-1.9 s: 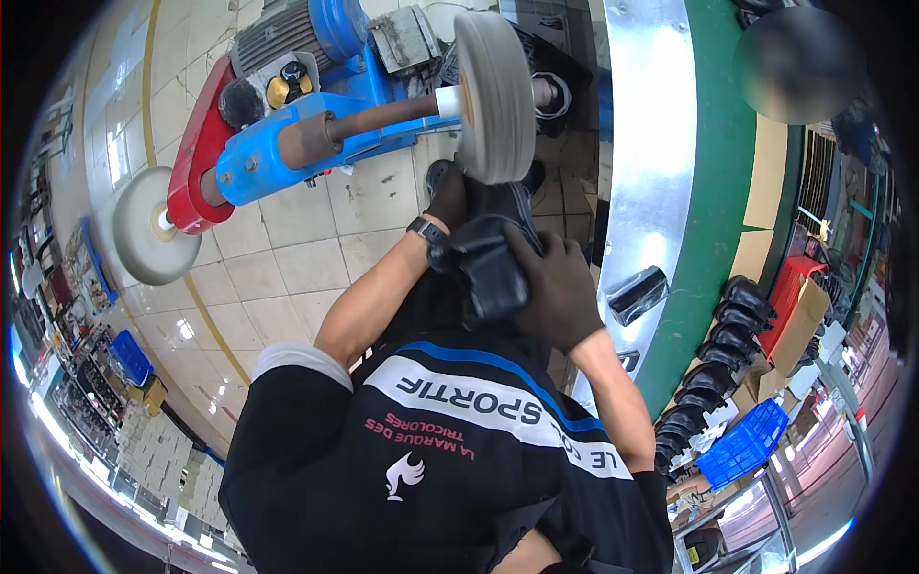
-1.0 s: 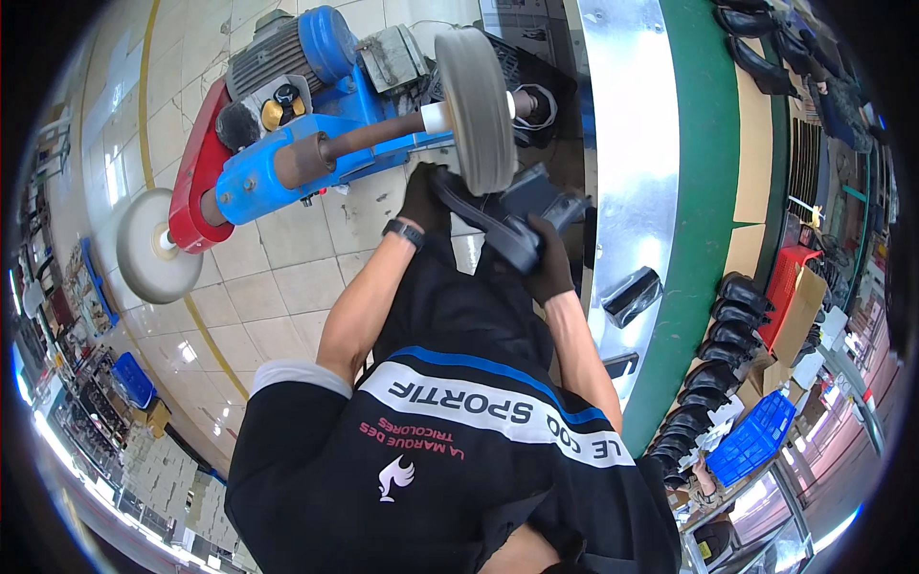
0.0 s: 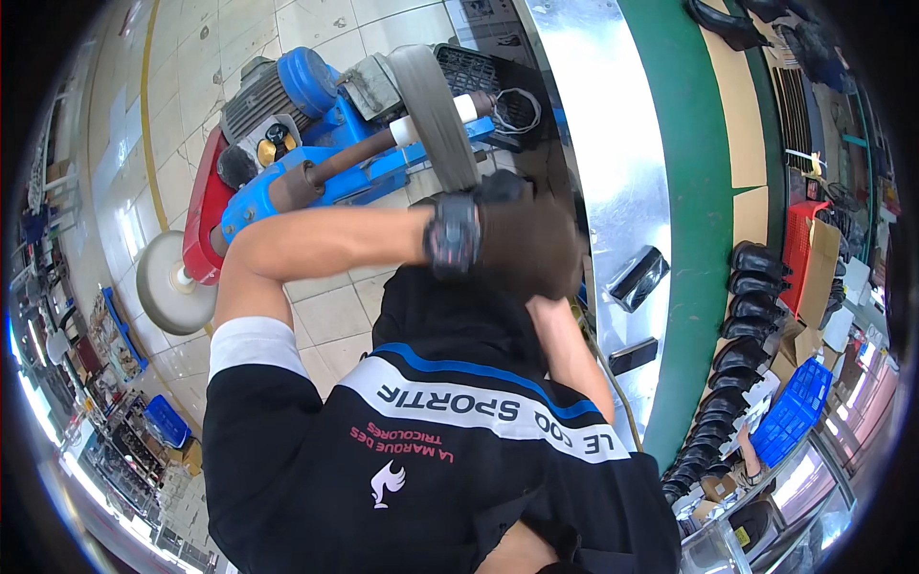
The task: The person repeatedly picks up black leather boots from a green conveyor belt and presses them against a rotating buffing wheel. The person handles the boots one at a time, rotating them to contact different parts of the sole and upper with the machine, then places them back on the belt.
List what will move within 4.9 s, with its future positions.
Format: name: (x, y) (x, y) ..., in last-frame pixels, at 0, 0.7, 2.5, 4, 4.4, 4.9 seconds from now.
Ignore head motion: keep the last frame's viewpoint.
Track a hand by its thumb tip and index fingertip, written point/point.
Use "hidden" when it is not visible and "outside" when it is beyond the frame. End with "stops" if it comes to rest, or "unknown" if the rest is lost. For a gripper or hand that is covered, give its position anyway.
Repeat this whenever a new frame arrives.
black leather ankle boot: (503, 194) (458, 234) (495, 259) (475, 222) (446, 200) (545, 232)
left hand: (540, 275)/(546, 264) (436, 167)/(456, 168) (466, 238)/(478, 228) (436, 195)/(452, 190) (421, 202)/(425, 191) (484, 252)/(490, 233)
right hand: (486, 234)/(500, 233) (463, 211)/(450, 208) (529, 293)/(519, 273) (515, 197)/(483, 202) (496, 162)/(464, 175) (565, 247)/(575, 226)

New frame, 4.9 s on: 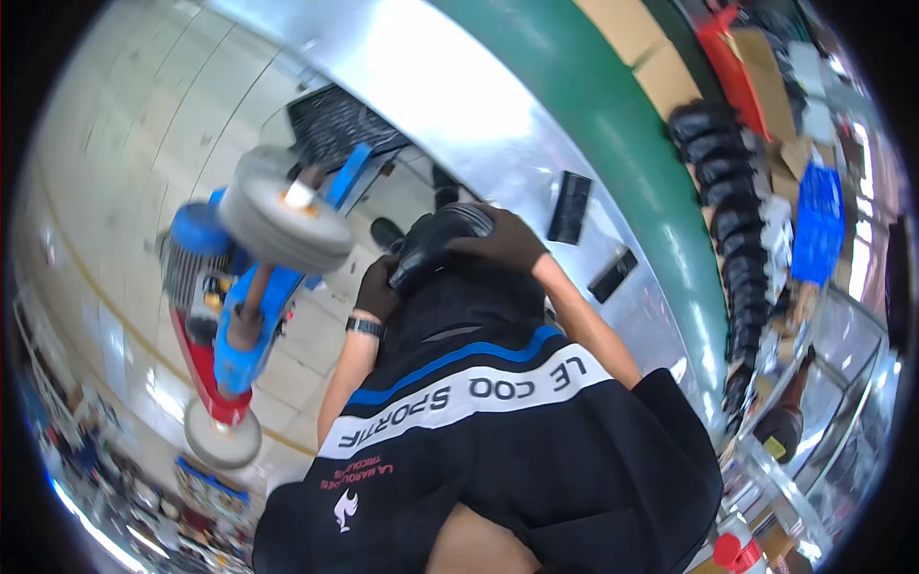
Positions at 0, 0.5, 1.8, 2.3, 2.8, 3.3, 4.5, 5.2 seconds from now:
black leather ankle boot: (435, 241) (692, 69) (690, 98) stops
black leather ankle boot: outside outside outside (503, 122) (454, 278) (431, 266) (366, 286) (398, 244)
left hand: (409, 278)/(404, 258) (387, 148)/(420, 148) (421, 153)/(414, 137) (337, 85)/(358, 38) (392, 255)/(402, 226) (321, 244)/(348, 220) (342, 246)/(370, 226) (320, 254)/(330, 240)
right hand: (456, 246)/(465, 210) (668, 93)/(671, 93) outside (481, 312)/(459, 314) (469, 352)/(463, 303) (436, 305)/(428, 296) (381, 297)/(347, 273) (394, 245)/(391, 259)

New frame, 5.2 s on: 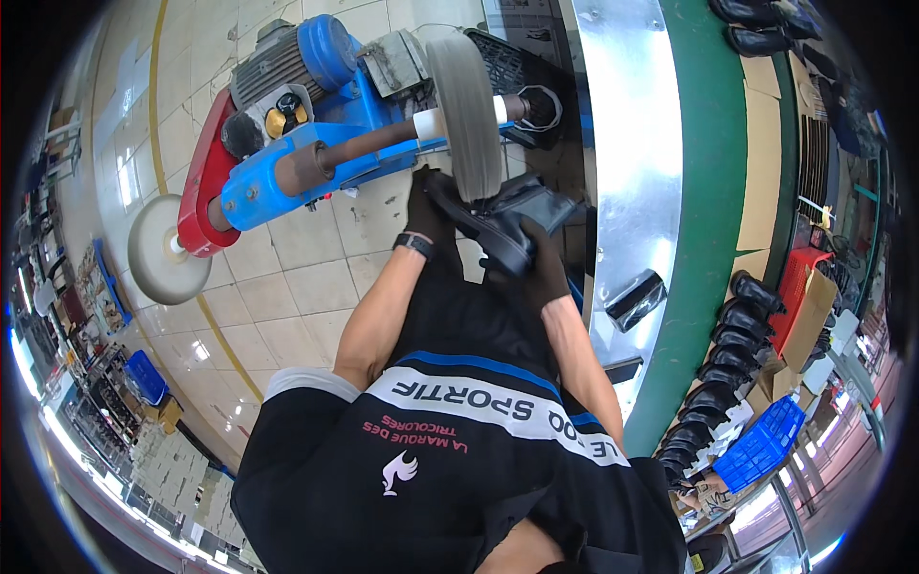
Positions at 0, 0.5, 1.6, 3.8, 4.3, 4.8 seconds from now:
black leather ankle boot: (505, 220) (492, 228) (496, 237) (517, 238) (503, 246) (515, 239)
left hand: (426, 167)/(447, 164) (470, 166)/(465, 163) (500, 358)/(517, 346) (491, 201)/(484, 166) (469, 205)/(484, 197) (444, 174)/(495, 188)
right hand: (528, 221)/(502, 228) (519, 224)/(499, 234) (501, 249)/(475, 253) (547, 280)/(508, 261) (547, 280)/(512, 265) (549, 262)/(553, 232)

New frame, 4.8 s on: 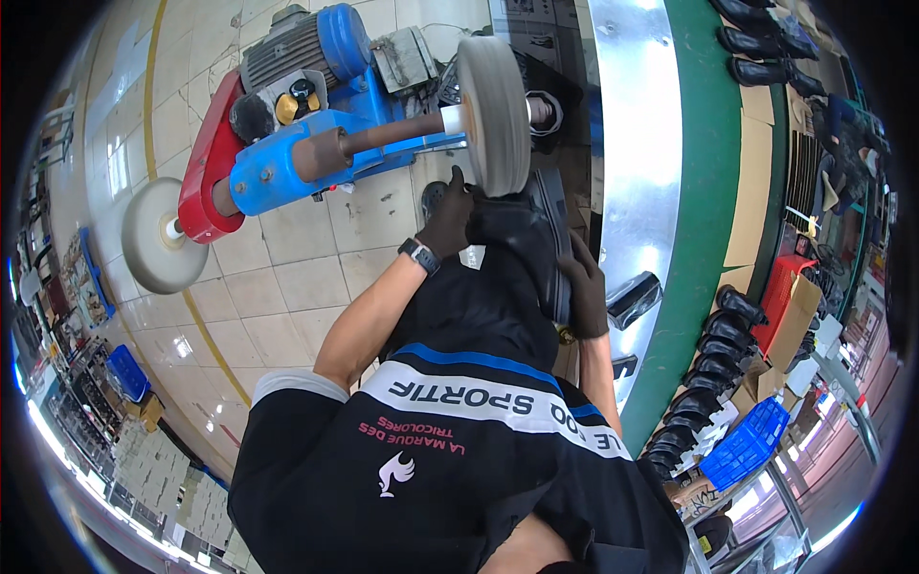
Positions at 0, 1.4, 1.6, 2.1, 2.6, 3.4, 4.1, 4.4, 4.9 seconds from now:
black leather ankle boot: (528, 237) (485, 207) (572, 243) (741, 239) (756, 236) (747, 293) stops
black polishing wax block: (632, 298) (632, 298) (632, 298) (632, 298) (632, 298) (632, 298) (636, 300) (638, 279) (525, 208)
left hand: (461, 170)/(508, 187) (447, 232)/(444, 218) (522, 256)/(522, 226) (692, 216)/(712, 195) (776, 208)/(761, 199) (650, 175)/(634, 173) (465, 241)/(472, 224) (471, 250)/(486, 236) (512, 225)/(506, 216)
right hand: (563, 260)/(564, 232) (552, 170)/(519, 178) (599, 263)/(619, 231) (719, 314)/(739, 311) (731, 287)/(737, 297) (708, 263)/(706, 260) (620, 289)/(633, 307) (625, 275)/(648, 291) (507, 225)/(533, 186)

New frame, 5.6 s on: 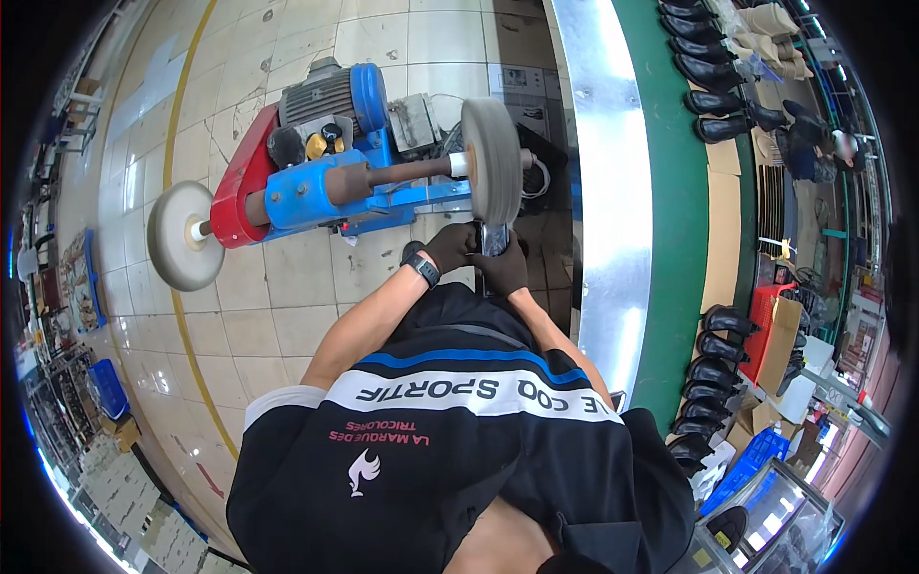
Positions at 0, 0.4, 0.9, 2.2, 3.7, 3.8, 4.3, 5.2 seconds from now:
black leather ankle boot: (722, 128) (722, 128) (722, 128) (719, 133) (525, 285) (518, 274) (506, 278) (499, 276)
black polishing wax block: (492, 240) (499, 239) (629, 308) hidden (607, 354) stops
left hand: (476, 259)/(471, 248) (484, 262)/(479, 250) (413, 250)/(420, 247) (389, 207)/(361, 196) (457, 207)/(500, 216) (455, 202)/(493, 210) (470, 205)/(494, 207) (476, 227)/(492, 225)
right hand: (474, 257)/(499, 231) (480, 260)/(510, 232) (602, 305)/(617, 308) (728, 137)/(730, 140) (526, 326)/(519, 318) (519, 309)/(511, 301) (500, 314)/(503, 299) (509, 303)/(521, 269)

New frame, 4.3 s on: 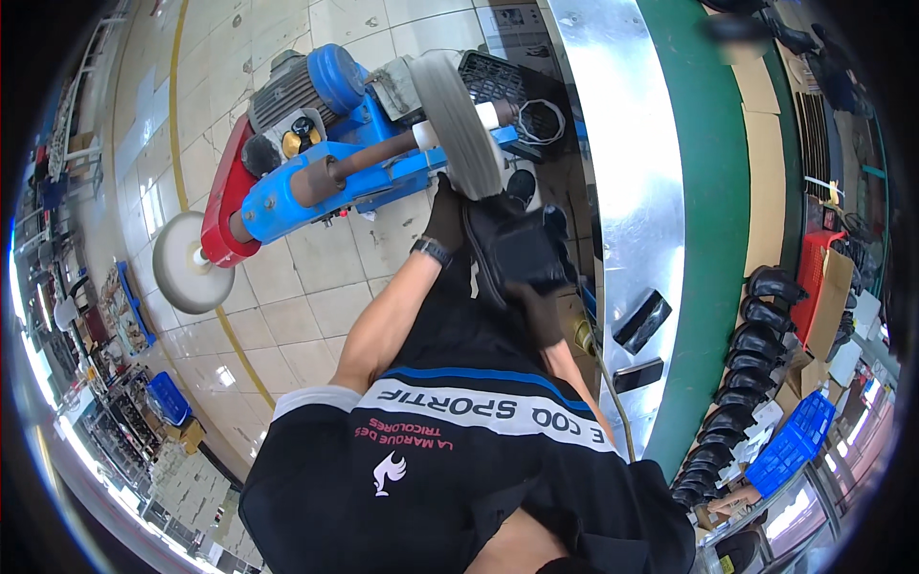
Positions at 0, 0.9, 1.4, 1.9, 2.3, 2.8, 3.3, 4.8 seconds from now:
black leather ankle boot: (514, 247) (502, 247) (472, 216) (484, 229) (531, 180) (544, 250) (506, 236) (483, 255)
left hand: (461, 172)/(490, 169) (474, 194)/(493, 189) (410, 183)/(415, 174) (477, 160)/(470, 164) (562, 215)/(543, 207) (494, 280)/(502, 266) (488, 183)/(489, 169) (471, 194)/(496, 193)
right hand: (507, 291)/(512, 272) (506, 286)/(520, 243) (525, 203)/(498, 214) (505, 236)/(493, 237) (459, 246)/(465, 219) (548, 252)/(521, 250) (502, 225)/(491, 227) (497, 292)/(517, 236)

